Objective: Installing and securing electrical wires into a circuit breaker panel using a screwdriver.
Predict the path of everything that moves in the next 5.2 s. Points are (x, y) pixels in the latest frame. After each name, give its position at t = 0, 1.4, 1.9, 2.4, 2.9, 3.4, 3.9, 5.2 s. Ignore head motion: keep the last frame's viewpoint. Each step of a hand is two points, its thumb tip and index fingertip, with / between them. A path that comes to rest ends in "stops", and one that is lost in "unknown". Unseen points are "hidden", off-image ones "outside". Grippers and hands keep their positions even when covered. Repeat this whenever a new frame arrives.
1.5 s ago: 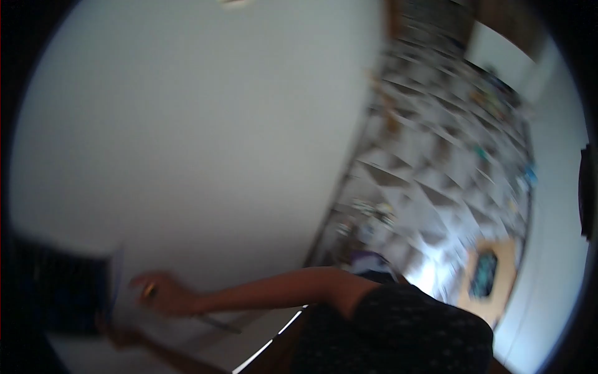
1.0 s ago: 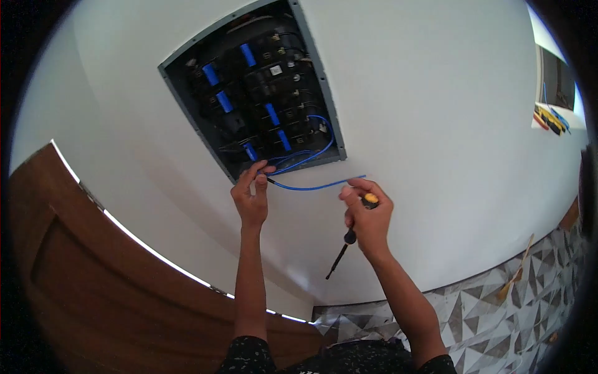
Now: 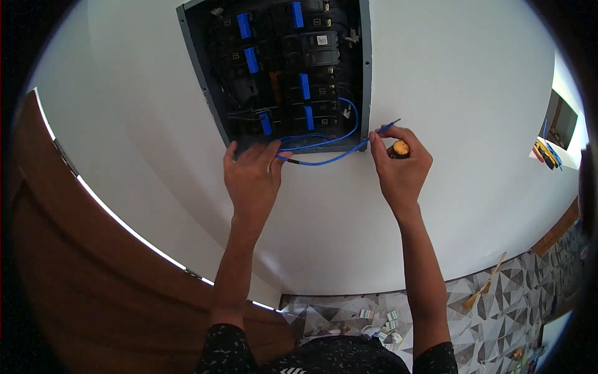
black and yellow screwdriver: (399, 151) (375, 146) (388, 149) (391, 139) (389, 199) hidden hidden hidden
blue electrical wire: (313, 164) (301, 148) (308, 158) (321, 152) (302, 171) (287, 191) (288, 190) (307, 182)
left hand: (281, 158)/(277, 142) (287, 149)/(282, 136) (285, 147)/(281, 141) (285, 148)/(282, 144) (271, 159)/(276, 136) (271, 159)/(262, 142) (282, 158)/(261, 146) (287, 139)/(280, 139)
right hand: (374, 135)/(382, 133) (353, 130)/(365, 131) (362, 133)/(372, 132) (371, 122)/(378, 119) (379, 164)/(390, 165) (393, 290)/(399, 291) (391, 340)/(396, 342) (398, 326)/(401, 326)

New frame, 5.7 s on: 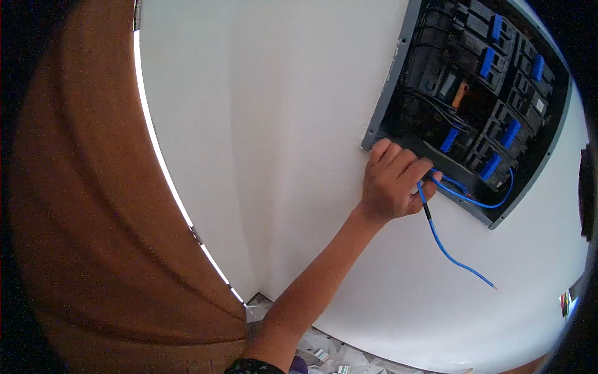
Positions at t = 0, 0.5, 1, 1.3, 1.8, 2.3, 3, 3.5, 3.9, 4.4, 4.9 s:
black and yellow screwdriver: hidden hidden hidden hidden hidden hidden (515, 288) (494, 281) (502, 291) (457, 280) (479, 276)
blue electrical wire: (432, 226) (443, 221) (442, 220) (433, 227) (413, 228) (417, 213) (398, 225) (405, 225) (419, 246) (399, 228) (451, 211)
left hand: (436, 175)/(427, 166) (431, 176)/(423, 158) (431, 176)/(421, 158) (429, 174)/(422, 161) (422, 174)/(414, 164) (409, 172)/(408, 157) (427, 183)/(415, 168) (426, 171)/(424, 157) (448, 215)/(454, 185) (450, 192)/(445, 184) (453, 191)/(445, 182)
right hand: outside outside outside outside outside (360, 365)/(362, 367) (493, 264)/(498, 232) (462, 228)/(477, 202) (463, 225)/(481, 200) (442, 267)/(459, 245) (477, 237)/(480, 243)

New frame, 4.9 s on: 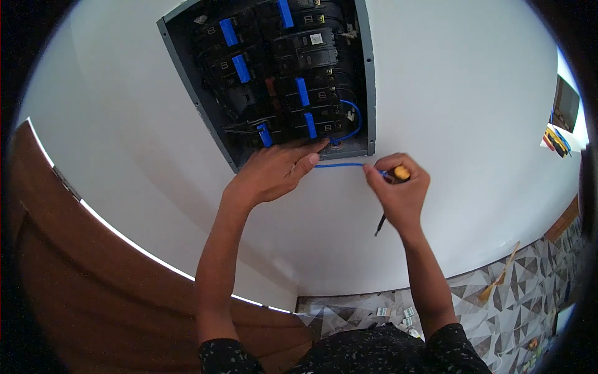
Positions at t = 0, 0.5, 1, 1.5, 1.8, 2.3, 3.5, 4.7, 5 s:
black and yellow screwdriver: (391, 196) (396, 159) (382, 142) (403, 152) (407, 152) (409, 153) (446, 206) (443, 334) (432, 349)
blue electrical wire: (327, 165) (328, 149) (329, 149) (341, 146) (337, 148) (342, 148) (363, 127) (320, 148) (320, 148)
left hand: (315, 153)/(319, 142) (309, 149)/(309, 143) (312, 149)/(311, 145) (323, 161)/(330, 149) (324, 162)/(325, 150) (293, 164)/(291, 154) (363, 133)/(357, 135) (402, 367)/(402, 362) (403, 353)/(402, 352)
right hand: (364, 169)/(372, 171) (367, 138)/(379, 138) (363, 127)/(372, 116) (363, 134)/(357, 123) (364, 135)/(351, 121) (372, 139)/(356, 124) (436, 163)/(437, 156) (440, 339)/(442, 327) (430, 355)/(431, 346)

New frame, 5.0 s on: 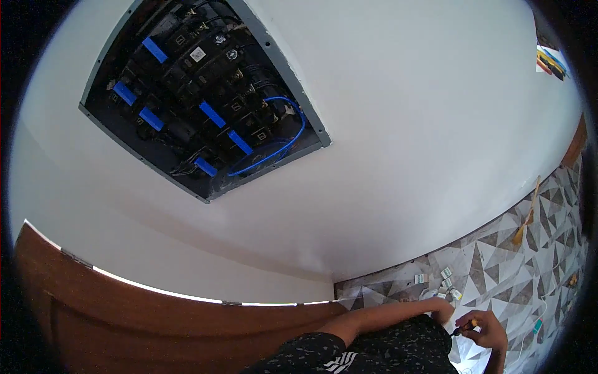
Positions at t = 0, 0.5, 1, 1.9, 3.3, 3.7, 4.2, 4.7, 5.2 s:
black and yellow screwdriver: (463, 328) (473, 337) (467, 344) (461, 349) hidden hidden hidden hidden hidden
blue electrical wire: (278, 152) (278, 152) (278, 152) (278, 152) (310, 131) (315, 123) (320, 121) (310, 132) (327, 133)
left hand: (441, 328)/(440, 327) (442, 333)/(446, 328) (441, 333)/(445, 331) (444, 330)/(449, 328) (304, 143)/(294, 129) (321, 134)/(316, 123) (327, 135)/(329, 123) (320, 138)/(320, 128) (320, 143)/(320, 135)
right hand: (462, 334)/(462, 325) (471, 340)/(469, 337) (462, 348)/(461, 344) (457, 348)/(449, 346) (329, 110)/(320, 101) (331, 130)/(325, 119) (338, 128)/(341, 119) (329, 134)/(328, 130) (317, 137)/(319, 136)

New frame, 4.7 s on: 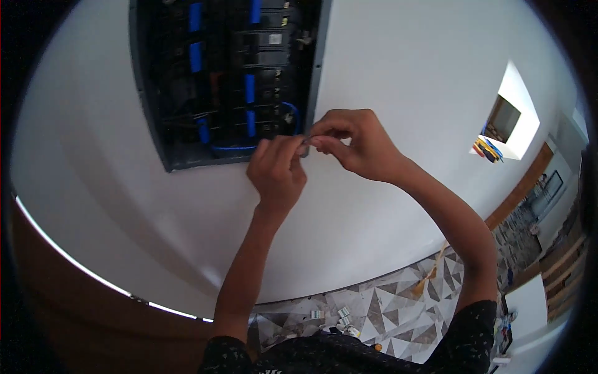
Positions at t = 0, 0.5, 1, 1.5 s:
blue electrical wire: (285, 140) (302, 145) (295, 143) (292, 142)
right hand: (315, 144)/(313, 141) (305, 142)/(305, 143) (304, 136)/(302, 139) (300, 136)/(298, 137)

